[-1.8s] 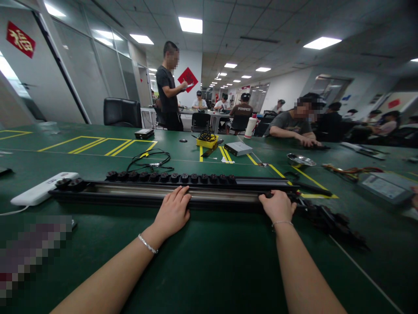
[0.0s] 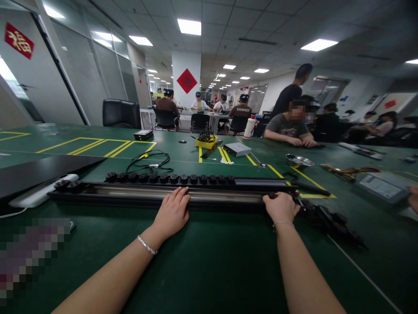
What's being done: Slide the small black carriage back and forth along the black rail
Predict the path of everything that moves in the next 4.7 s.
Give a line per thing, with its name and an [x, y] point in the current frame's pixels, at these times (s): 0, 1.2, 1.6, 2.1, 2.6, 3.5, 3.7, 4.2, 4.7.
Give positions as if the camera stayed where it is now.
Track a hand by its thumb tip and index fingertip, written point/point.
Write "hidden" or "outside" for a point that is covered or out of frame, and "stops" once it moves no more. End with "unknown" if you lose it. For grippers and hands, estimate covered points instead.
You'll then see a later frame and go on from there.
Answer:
small black carriage with knob: [275, 197] [280, 199] [280, 198] [281, 199] [280, 199] [283, 199] stops
right hand: [267, 195]/[274, 195] [272, 197]/[277, 197] [272, 196]/[277, 196] [272, 197]/[278, 197] [272, 196]/[277, 193] [276, 197]/[282, 192] stops

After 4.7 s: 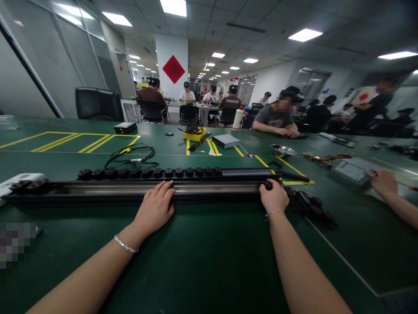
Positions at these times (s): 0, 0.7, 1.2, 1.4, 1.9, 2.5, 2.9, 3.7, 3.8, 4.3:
small black carriage with knob: [269, 187] [271, 187] [271, 187] [271, 187] [272, 187] [274, 187] [275, 187] [278, 187] stops
right hand: [264, 185]/[267, 181] [265, 186]/[270, 180] [264, 186]/[268, 181] [264, 185]/[268, 182] [266, 186]/[268, 182] [268, 186]/[271, 182] [268, 186]/[271, 183] [272, 186]/[275, 182] [272, 185]/[276, 182] [274, 185]/[278, 181]

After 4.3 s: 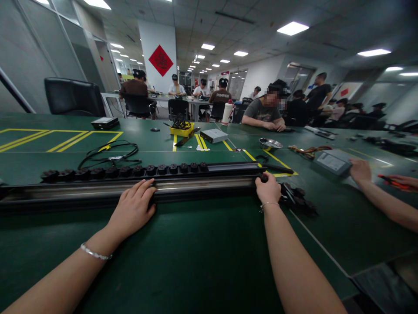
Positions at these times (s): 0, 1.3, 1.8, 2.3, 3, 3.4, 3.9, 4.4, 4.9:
small black carriage with knob: [264, 180] [270, 180] [270, 179] [270, 179] [275, 182] [274, 181] [265, 178] stops
right hand: [259, 179]/[264, 174] [265, 178]/[269, 174] [266, 178]/[269, 172] [266, 178]/[270, 171] [271, 179]/[276, 175] [273, 181]/[276, 174] [229, 179]/[229, 167] [156, 196]/[159, 182] [160, 201]/[160, 192]

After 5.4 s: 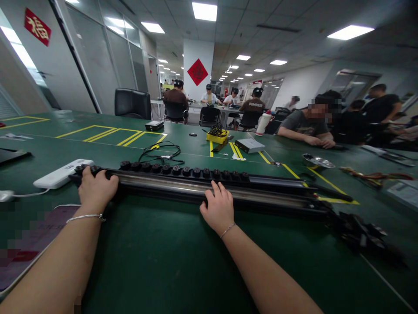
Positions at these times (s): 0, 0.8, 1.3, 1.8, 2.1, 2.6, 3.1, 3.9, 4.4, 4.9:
small black carriage with knob: [98, 174] [99, 173] [101, 175] [101, 174] [103, 175] stops
left hand: [116, 175]/[105, 171] [117, 176]/[112, 172] [119, 176]/[115, 172] [119, 176]/[116, 172] [119, 176]/[116, 173] [119, 176]/[116, 173] [118, 176]/[117, 174] [118, 176]/[120, 175] [118, 176]/[120, 173] [113, 174]/[107, 171]

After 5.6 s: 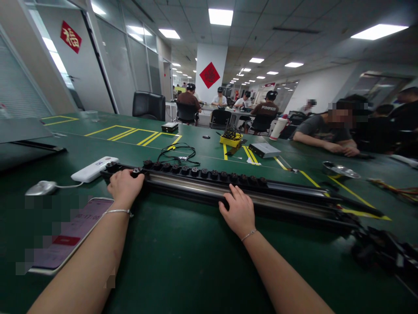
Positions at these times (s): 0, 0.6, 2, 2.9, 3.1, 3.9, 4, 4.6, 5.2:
small black carriage with knob: [136, 174] [138, 175] [143, 177] [146, 176] [147, 176] [149, 177] stops
left hand: [142, 173]/[134, 171] [144, 174]/[137, 173] [149, 177]/[142, 175] [151, 177]/[144, 177] [152, 177]/[145, 177] [154, 177]/[147, 177] stops

